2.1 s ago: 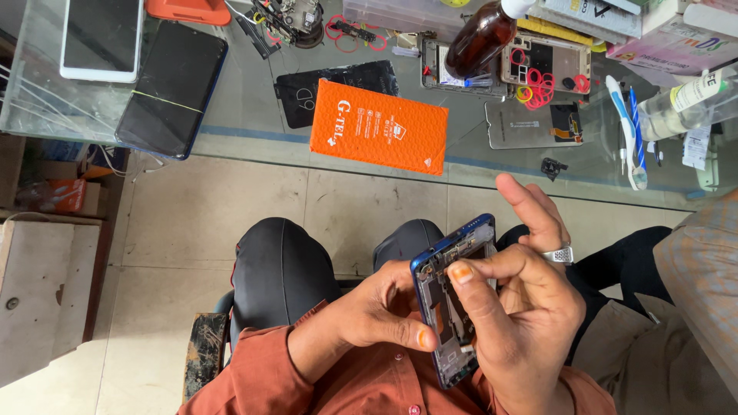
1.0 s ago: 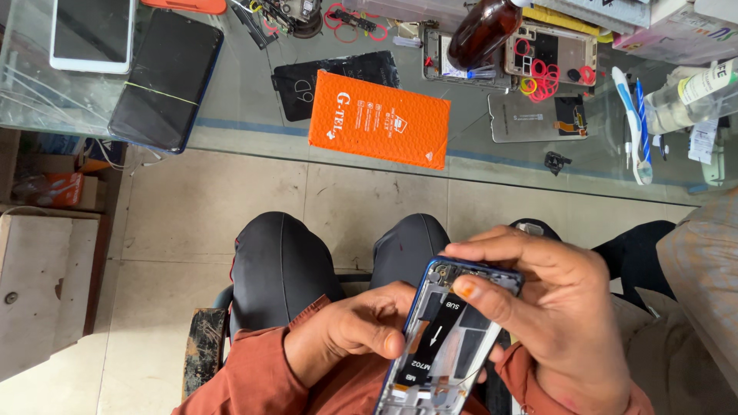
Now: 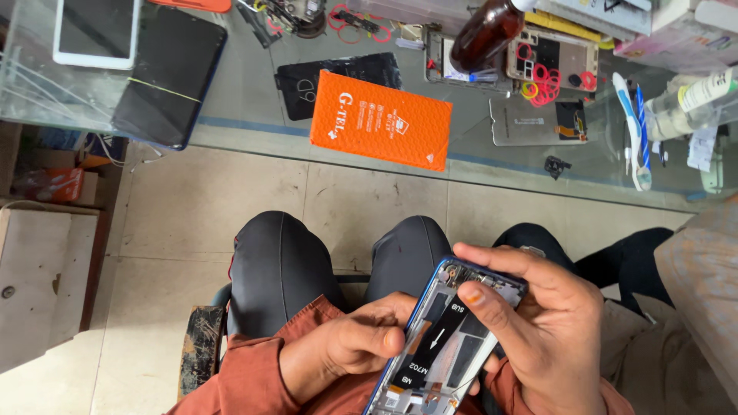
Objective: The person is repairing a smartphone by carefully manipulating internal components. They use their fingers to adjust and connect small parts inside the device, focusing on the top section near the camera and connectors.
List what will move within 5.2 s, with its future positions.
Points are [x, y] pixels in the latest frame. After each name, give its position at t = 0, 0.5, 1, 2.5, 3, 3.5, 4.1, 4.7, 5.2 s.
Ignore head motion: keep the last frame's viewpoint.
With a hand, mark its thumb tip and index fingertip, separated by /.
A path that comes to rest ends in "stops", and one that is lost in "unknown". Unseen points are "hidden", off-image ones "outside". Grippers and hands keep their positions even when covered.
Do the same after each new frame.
opened blue smartphone: [445, 342] [430, 320] [434, 324] [447, 331] [447, 332] [451, 336] [448, 342] stops
left hand: [390, 335]/[461, 341] [385, 293]/[473, 303] [391, 297]/[474, 314] [413, 354]/[452, 252] [418, 361]/[450, 241] [425, 364]/[452, 245] [420, 363]/[465, 255] [423, 374]/[460, 253] [421, 372]/[458, 255]
right hand: [463, 286]/[465, 249] [458, 235]/[448, 217] [467, 235]/[452, 224] [432, 306]/[452, 268] [433, 303]/[453, 267] [437, 299]/[459, 266] [436, 281]/[454, 269] [440, 293]/[459, 279] [444, 298]/[459, 281]

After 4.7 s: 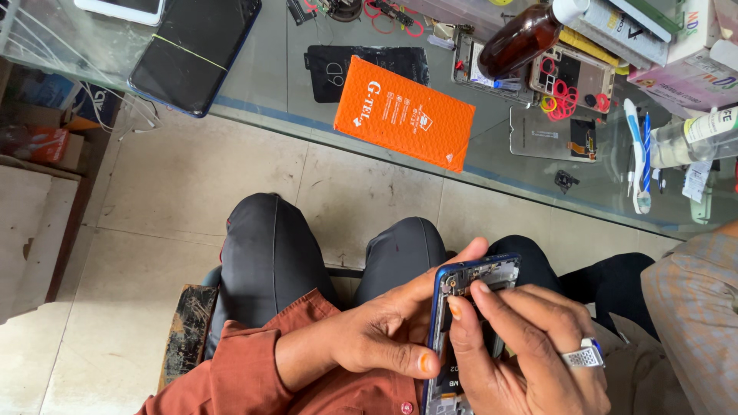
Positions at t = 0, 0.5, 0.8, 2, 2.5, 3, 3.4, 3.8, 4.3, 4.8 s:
right hand: [458, 293]/[482, 281] [462, 299]/[482, 282] [458, 293]/[484, 272] [465, 304]/[485, 290] [462, 304]/[479, 282] [463, 296]/[480, 282] [463, 295]/[481, 283] [450, 295]/[466, 284] [451, 300]/[475, 294] [449, 306]/[485, 292]

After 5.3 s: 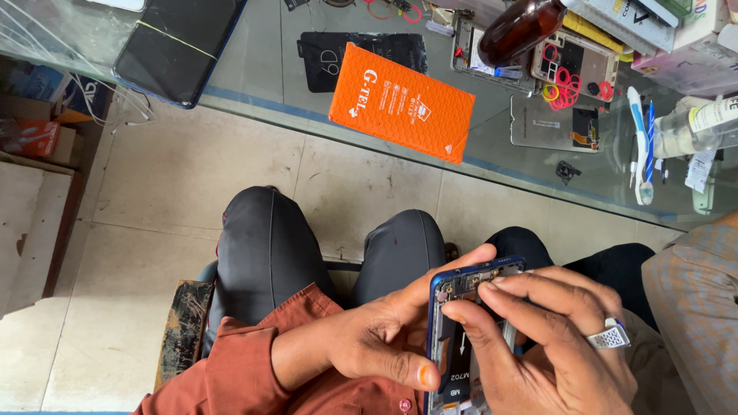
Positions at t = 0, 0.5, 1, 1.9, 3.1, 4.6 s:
opened blue smartphone: [470, 344] [449, 350] [465, 364] [457, 375] [466, 295] [460, 310]
left hand: [441, 385]/[478, 258] [409, 361]/[475, 264] [422, 387]/[479, 307] [414, 379]/[484, 325] [447, 279]/[455, 198] [415, 252]/[433, 274]
right hand: [450, 305]/[488, 291] [467, 302]/[497, 282] [468, 299]/[485, 266] [472, 316]/[444, 293] [504, 280]/[486, 263] [482, 270]/[477, 245]

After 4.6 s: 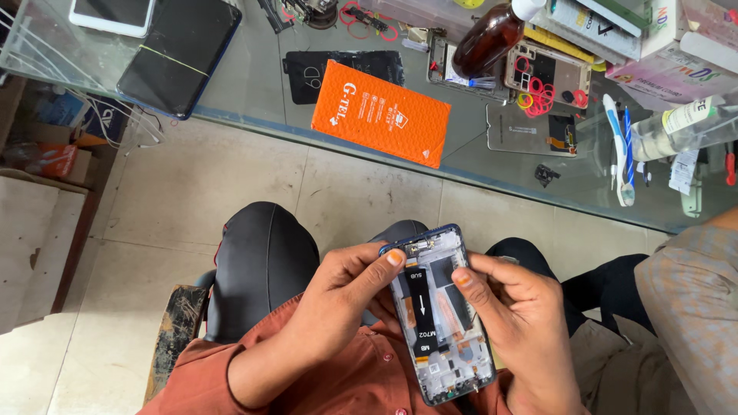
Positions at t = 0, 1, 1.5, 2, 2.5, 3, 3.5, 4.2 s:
opened blue smartphone: [439, 315] [441, 316] [443, 329] [441, 332] [443, 337] [445, 336] [441, 346] [435, 349]
left hand: [393, 259]/[412, 280] [402, 286]/[425, 269] [400, 307]/[425, 279] [397, 308]/[421, 281] [398, 335]/[423, 292] [415, 357]/[430, 293] [413, 355]/[421, 274] [407, 357]/[419, 279]
right hand: [461, 275]/[457, 252] [424, 304]/[440, 290] [436, 319]/[442, 294] [427, 327]/[442, 290] [435, 333]/[451, 319] [439, 328]/[448, 326] [443, 340]/[452, 334] [443, 342]/[444, 339]

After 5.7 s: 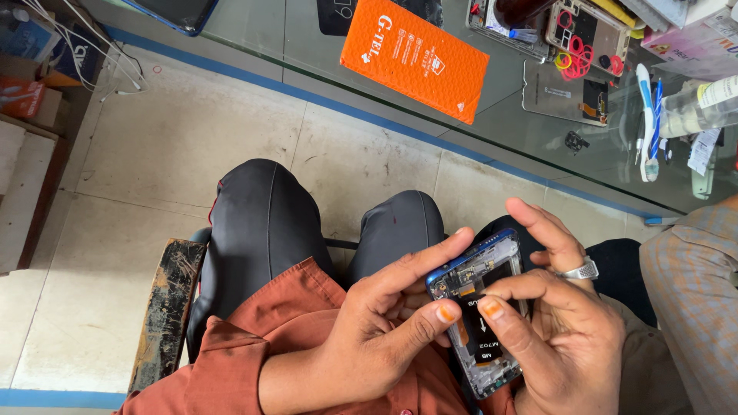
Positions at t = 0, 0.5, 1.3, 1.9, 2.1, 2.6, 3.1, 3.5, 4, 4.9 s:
right hand: [490, 307]/[490, 300] [485, 303]/[487, 294] [475, 289]/[484, 288] [480, 297]/[481, 294] [482, 294]/[480, 293] [475, 296]/[476, 296] [475, 287]/[479, 288] [476, 287]/[477, 287] [480, 292]/[480, 297] [474, 285]/[476, 280]

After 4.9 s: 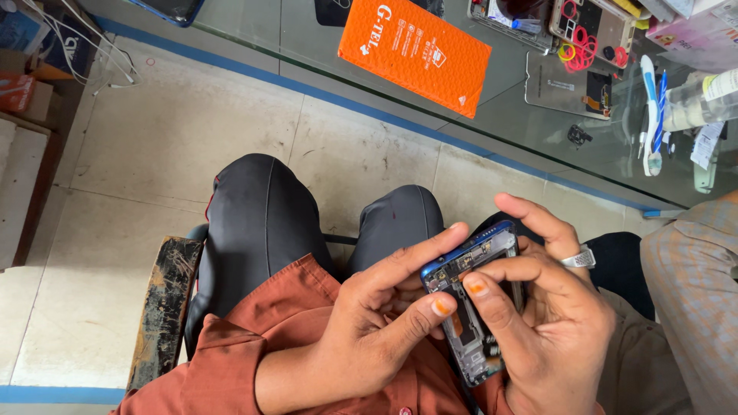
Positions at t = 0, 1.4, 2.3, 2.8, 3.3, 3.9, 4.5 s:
opened blue smartphone: [473, 303] [467, 301] [462, 312] stops
left hand: [447, 305]/[459, 231] [444, 304]/[450, 230] [430, 295]/[453, 250] [436, 306]/[454, 260] [437, 305]/[457, 269] [433, 300]/[453, 267] [451, 304]/[460, 258]
right hand: [473, 278]/[474, 273] [455, 271]/[473, 282] [445, 287]/[467, 291] [470, 305]/[523, 256] [462, 290]/[480, 267] [461, 287]/[474, 256] [470, 283]/[478, 256]

